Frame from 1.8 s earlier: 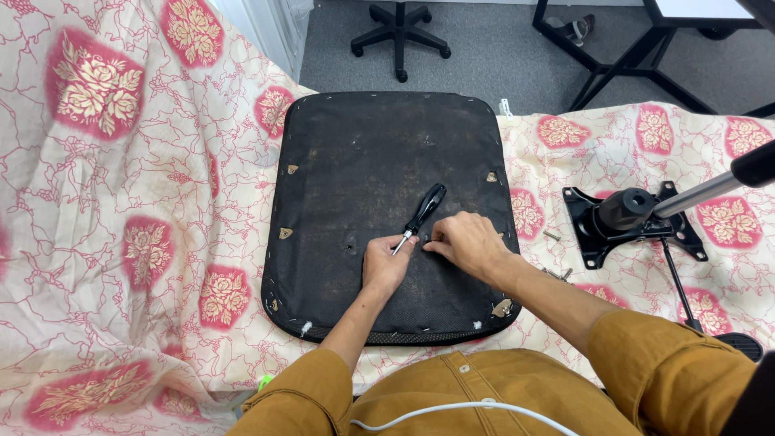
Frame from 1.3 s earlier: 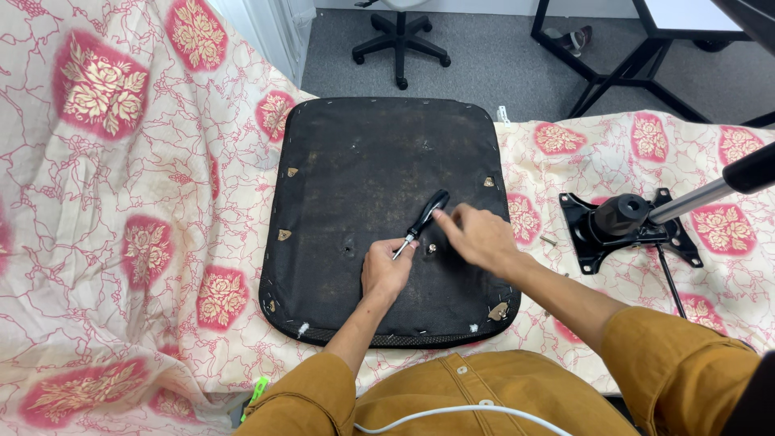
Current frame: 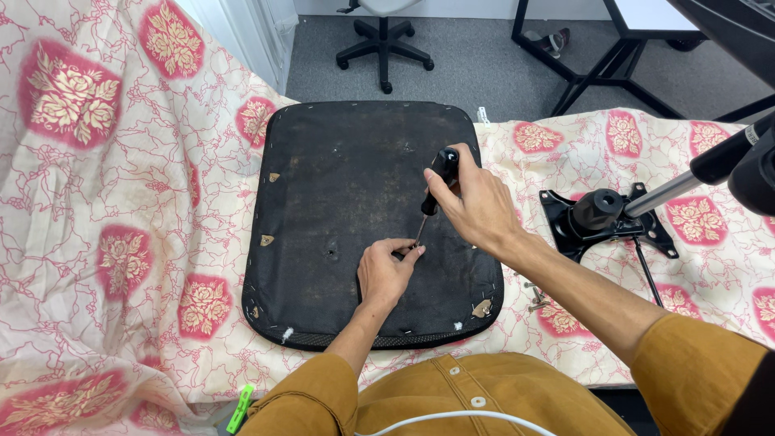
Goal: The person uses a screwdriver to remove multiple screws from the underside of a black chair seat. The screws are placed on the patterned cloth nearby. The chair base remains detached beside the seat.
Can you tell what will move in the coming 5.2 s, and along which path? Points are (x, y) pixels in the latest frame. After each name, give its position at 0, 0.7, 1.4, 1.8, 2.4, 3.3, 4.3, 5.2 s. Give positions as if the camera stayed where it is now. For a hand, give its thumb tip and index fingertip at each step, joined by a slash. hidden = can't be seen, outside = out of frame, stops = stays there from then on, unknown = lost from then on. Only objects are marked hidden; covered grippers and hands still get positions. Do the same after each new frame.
black-handled screwdriver: (431, 202) (429, 196) (412, 224) (415, 208) (415, 215) (416, 225) (416, 217) (425, 216)
right hand: (431, 175)/(444, 165) (421, 160)/(435, 145) (420, 228)/(412, 216) (395, 219)/(436, 218) (410, 227)/(416, 222) (403, 210)/(428, 207) (428, 223)/(414, 220) (446, 210)/(424, 212)

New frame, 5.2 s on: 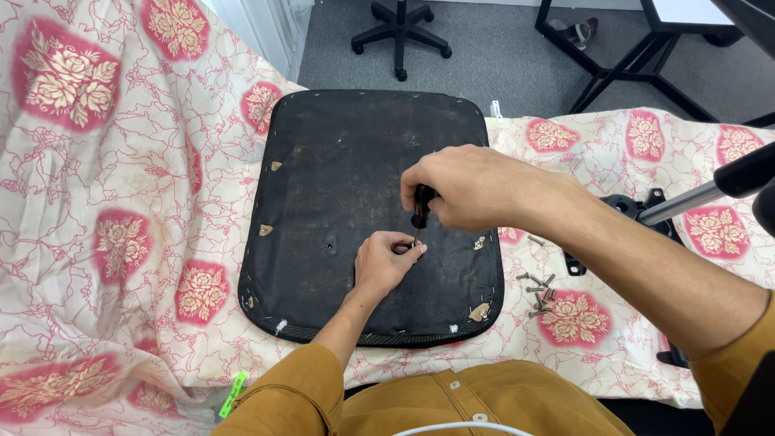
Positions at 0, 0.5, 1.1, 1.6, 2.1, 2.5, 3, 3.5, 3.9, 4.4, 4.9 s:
black-handled screwdriver: (420, 212) (419, 225) (418, 210) (417, 209) (415, 215) (404, 213) (407, 210) (413, 211) (411, 221) stops
right hand: (443, 208)/(420, 208) (409, 208)/(438, 217) (423, 197)/(420, 196) (437, 199)/(421, 195) (406, 187)/(430, 197) (379, 172)/(423, 206) (414, 200)/(406, 196) (419, 212)/(408, 192) (407, 207)/(424, 211) (426, 225)/(407, 216) (417, 211)/(407, 198)

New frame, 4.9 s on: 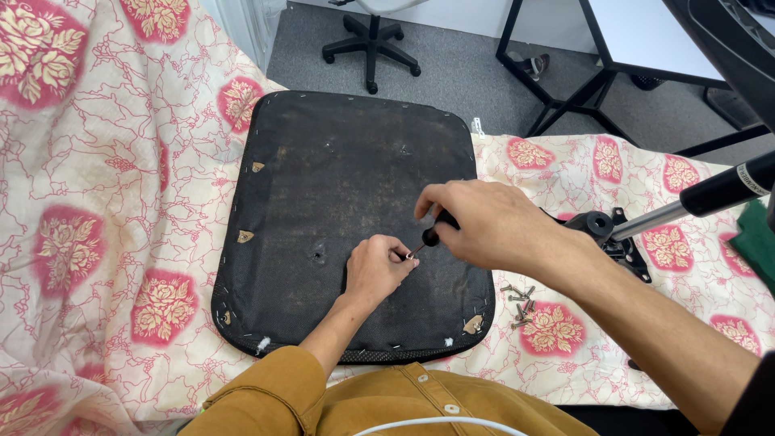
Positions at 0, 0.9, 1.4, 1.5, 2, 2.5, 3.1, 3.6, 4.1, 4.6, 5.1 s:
black-handled screwdriver: (434, 234) (434, 227) (437, 239) (433, 239) (433, 225) (442, 219) (432, 225) (424, 226) (437, 227) (437, 219) (425, 229)
right hand: (438, 228)/(424, 213) (442, 219)/(427, 206) (433, 243)/(432, 208) (425, 234)/(432, 209) (439, 222)/(424, 178) (427, 224)/(428, 191) (427, 186)/(449, 202) (422, 206)/(443, 213) (438, 213)/(431, 203) (431, 232)/(438, 205) (417, 215)/(438, 215)

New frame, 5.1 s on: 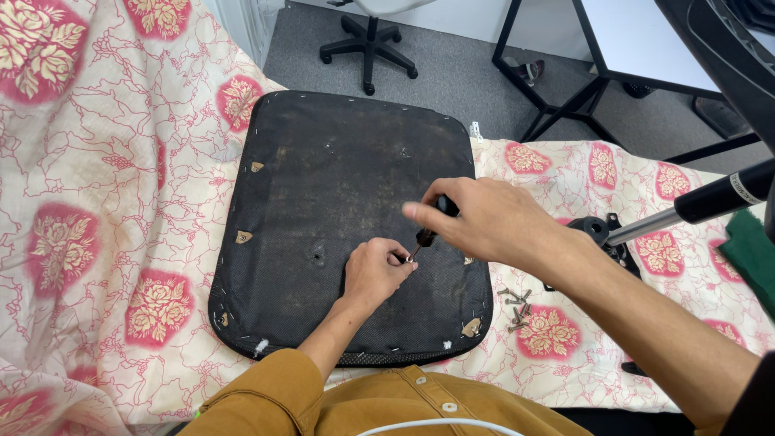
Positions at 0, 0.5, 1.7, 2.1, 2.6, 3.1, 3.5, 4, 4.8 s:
black-handled screwdriver: (427, 233) (436, 232) (339, 201) stops
black chair seat: (354, 224) (354, 224) (354, 224) (354, 224) (354, 224) (358, 227) (361, 222) (385, 230) (378, 227)
small metal screw: (411, 259) (410, 260) hidden (398, 245) (400, 231) (470, 208) hidden hidden (396, 182)
left hand: (414, 266)/(409, 263) (412, 268)/(407, 262) (403, 261)/(404, 265) (407, 250)/(401, 247) (290, 198)/(236, 184) (270, 193)/(234, 213) (270, 183)/(223, 201) (288, 202)/(255, 226) (376, 193)/(367, 184)
right hand: (420, 218)/(441, 219) (432, 210)/(438, 213) (391, 256)/(399, 240) (403, 244)/(404, 242) (405, 237)/(404, 233) (470, 212)/(460, 217) (473, 211)/(466, 217) (497, 195)/(487, 203) (400, 190)/(403, 187)

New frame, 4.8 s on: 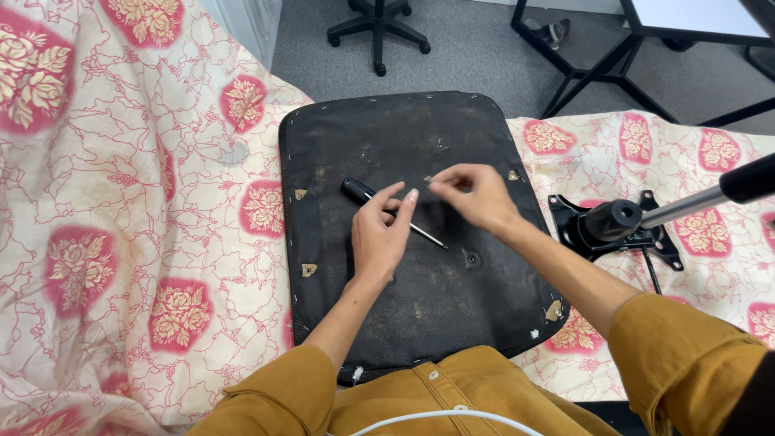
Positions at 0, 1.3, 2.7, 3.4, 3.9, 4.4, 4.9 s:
black-handled screwdriver: (390, 211) (383, 204) (335, 151) (300, 134) (287, 136) (280, 128) (283, 147)
small metal screw: (429, 179) (375, 216) (284, 192) (296, 189) stops
left hand: (413, 196)/(400, 185) (377, 219)/(371, 210) (289, 191)/(282, 186) (300, 193)/(291, 181) (303, 183)/(295, 183) stops
right hand: (434, 188)/(436, 184) (392, 215)/(379, 186) (334, 141)/(340, 117) (305, 126)/(308, 102) (290, 131)/(291, 105) (279, 133)/(281, 77) (270, 127)/(280, 123)

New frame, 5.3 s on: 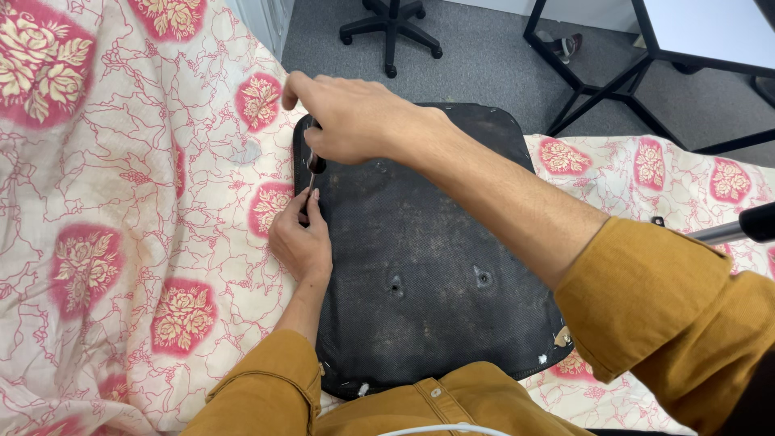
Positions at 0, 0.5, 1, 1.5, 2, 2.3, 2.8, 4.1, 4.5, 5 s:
black-handled screwdriver: (316, 159) (301, 173) (308, 167) (311, 179) (299, 163) (307, 172) (297, 166) (303, 176) hidden hidden
right hand: (318, 131)/(298, 101) (270, 138)/(291, 133) (311, 158)/(300, 155) (292, 152)/(323, 153) (301, 157)/(291, 154) (278, 135)/(298, 126) (301, 165)/(286, 165) (309, 170)/(297, 173) (292, 165)/(295, 159) (262, 148)/(310, 153)

